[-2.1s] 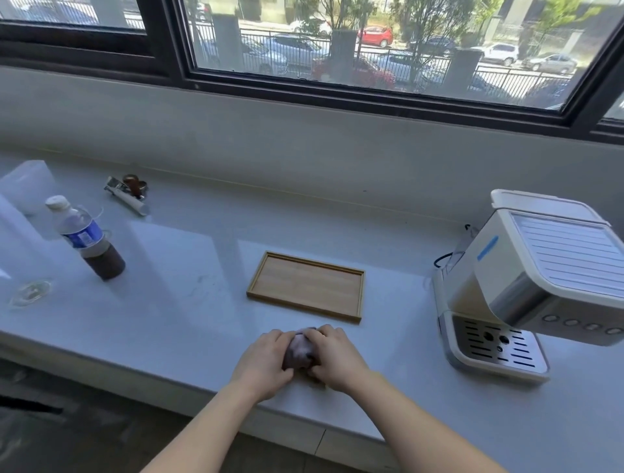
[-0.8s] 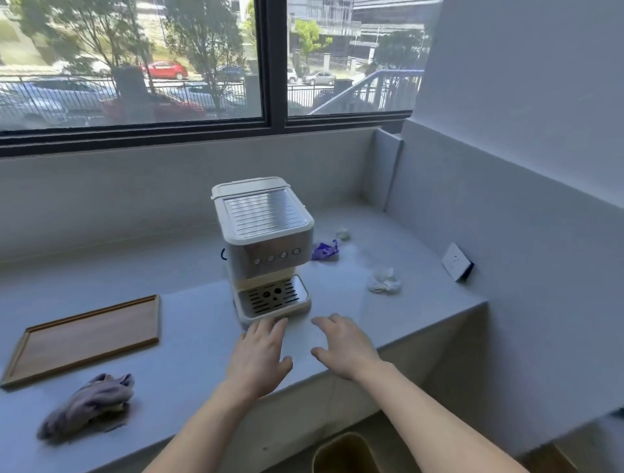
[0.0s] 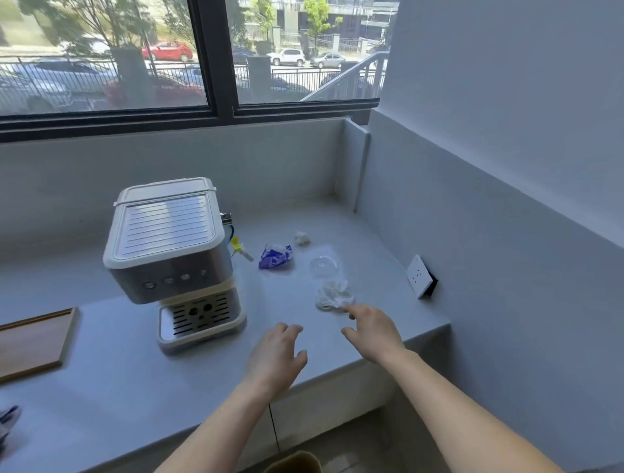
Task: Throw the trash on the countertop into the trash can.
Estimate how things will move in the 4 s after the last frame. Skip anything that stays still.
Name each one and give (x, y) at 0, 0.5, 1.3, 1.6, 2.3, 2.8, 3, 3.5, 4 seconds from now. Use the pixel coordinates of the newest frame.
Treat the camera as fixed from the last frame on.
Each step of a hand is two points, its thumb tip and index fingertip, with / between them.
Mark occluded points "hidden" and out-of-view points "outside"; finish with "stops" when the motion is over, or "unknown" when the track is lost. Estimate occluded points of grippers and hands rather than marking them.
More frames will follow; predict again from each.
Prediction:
large crumpled white tissue: (333, 295) (333, 295) (299, 310) (291, 323) (244, 472) outside outside outside outside
clear plastic cup: (324, 264) (324, 264) (319, 276) (312, 290) (264, 426) outside outside outside outside
left hand: (304, 347)/(300, 324) (358, 289)/(337, 270) (303, 306)/(300, 305) (295, 322)/(291, 318) outside/(233, 466) outside outside outside outside
right hand: (345, 326)/(343, 306) (340, 263)/(340, 258) (325, 285)/(318, 257) (320, 301)/(313, 266) (274, 452)/(254, 395) outside/(271, 466) outside outside outside

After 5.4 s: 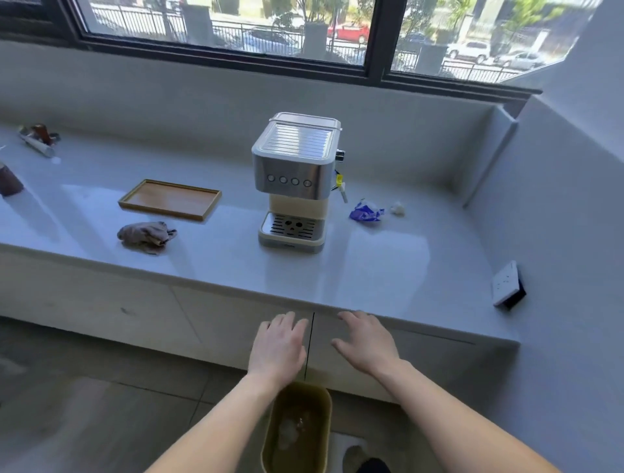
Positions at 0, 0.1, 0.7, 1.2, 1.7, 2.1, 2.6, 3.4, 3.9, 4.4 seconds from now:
purple and white wrapper: (366, 212) (366, 212) (366, 212) (366, 212) (373, 222) (372, 227) (357, 243) (299, 316) (290, 393) (295, 443)
small white paper ball: (398, 209) (398, 209) (398, 209) (398, 209) (396, 216) (394, 222) (388, 234) (327, 314) (323, 371) (316, 409)
left hand: (301, 342)/(305, 318) (312, 328)/(315, 306) (379, 252)/(377, 240) (388, 212)/(381, 189) (376, 216)/(377, 215) (372, 217)/(372, 220) (356, 227)/(356, 234) (290, 318)/(290, 325) (287, 386)/(286, 396) (290, 421)/(288, 429)
right hand: (332, 337)/(338, 310) (343, 324)/(348, 300) (408, 246)/(410, 233) (405, 210)/(401, 199) (408, 218)/(399, 219) (398, 221)/(392, 221) (391, 231)/(386, 232) (323, 311)/(320, 309) (321, 368)/(317, 366) (316, 409)/(312, 405)

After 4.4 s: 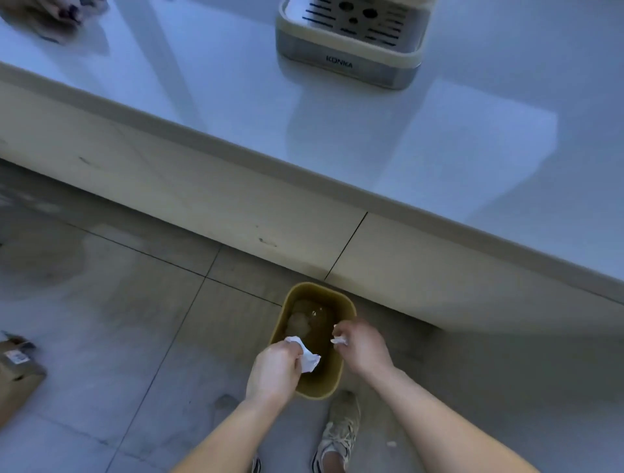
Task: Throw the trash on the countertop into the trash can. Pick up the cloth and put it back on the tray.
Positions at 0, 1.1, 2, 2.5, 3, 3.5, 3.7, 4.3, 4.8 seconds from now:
left hand: (300, 351)/(297, 359) (295, 349)/(294, 331) (262, 337)/(244, 282) (217, 274)/(148, 138) outside unknown
right hand: (339, 340)/(333, 331) (316, 334)/(318, 318) (311, 316)/(318, 272) (374, 232)/(385, 147) (136, 114)/outside outside outside outside outside

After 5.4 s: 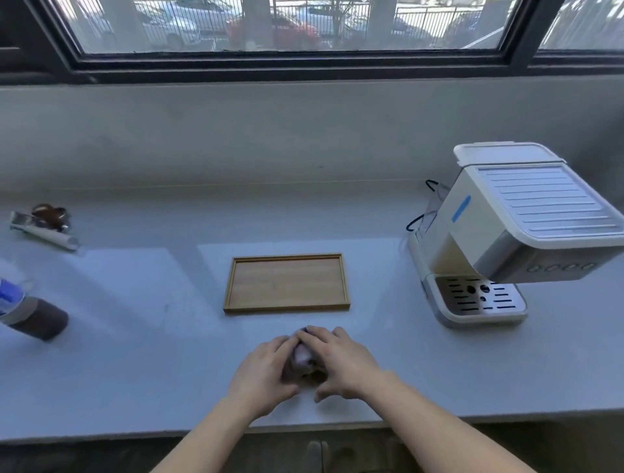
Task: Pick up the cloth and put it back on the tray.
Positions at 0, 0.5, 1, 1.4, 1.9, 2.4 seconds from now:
gray-purple cloth: (306, 362) (303, 357) (297, 341) (282, 293) (284, 266) (290, 273)
left hand: (299, 385)/(300, 332) (300, 369)/(303, 341) (294, 354)/(292, 333) (281, 306)/(276, 286) (284, 274)/(280, 258) (285, 281)/(288, 261)
right hand: (315, 397)/(300, 328) (311, 369)/(300, 341) (309, 356)/(302, 338) (294, 306)/(287, 290) (289, 269)/(289, 258) (300, 278)/(291, 263)

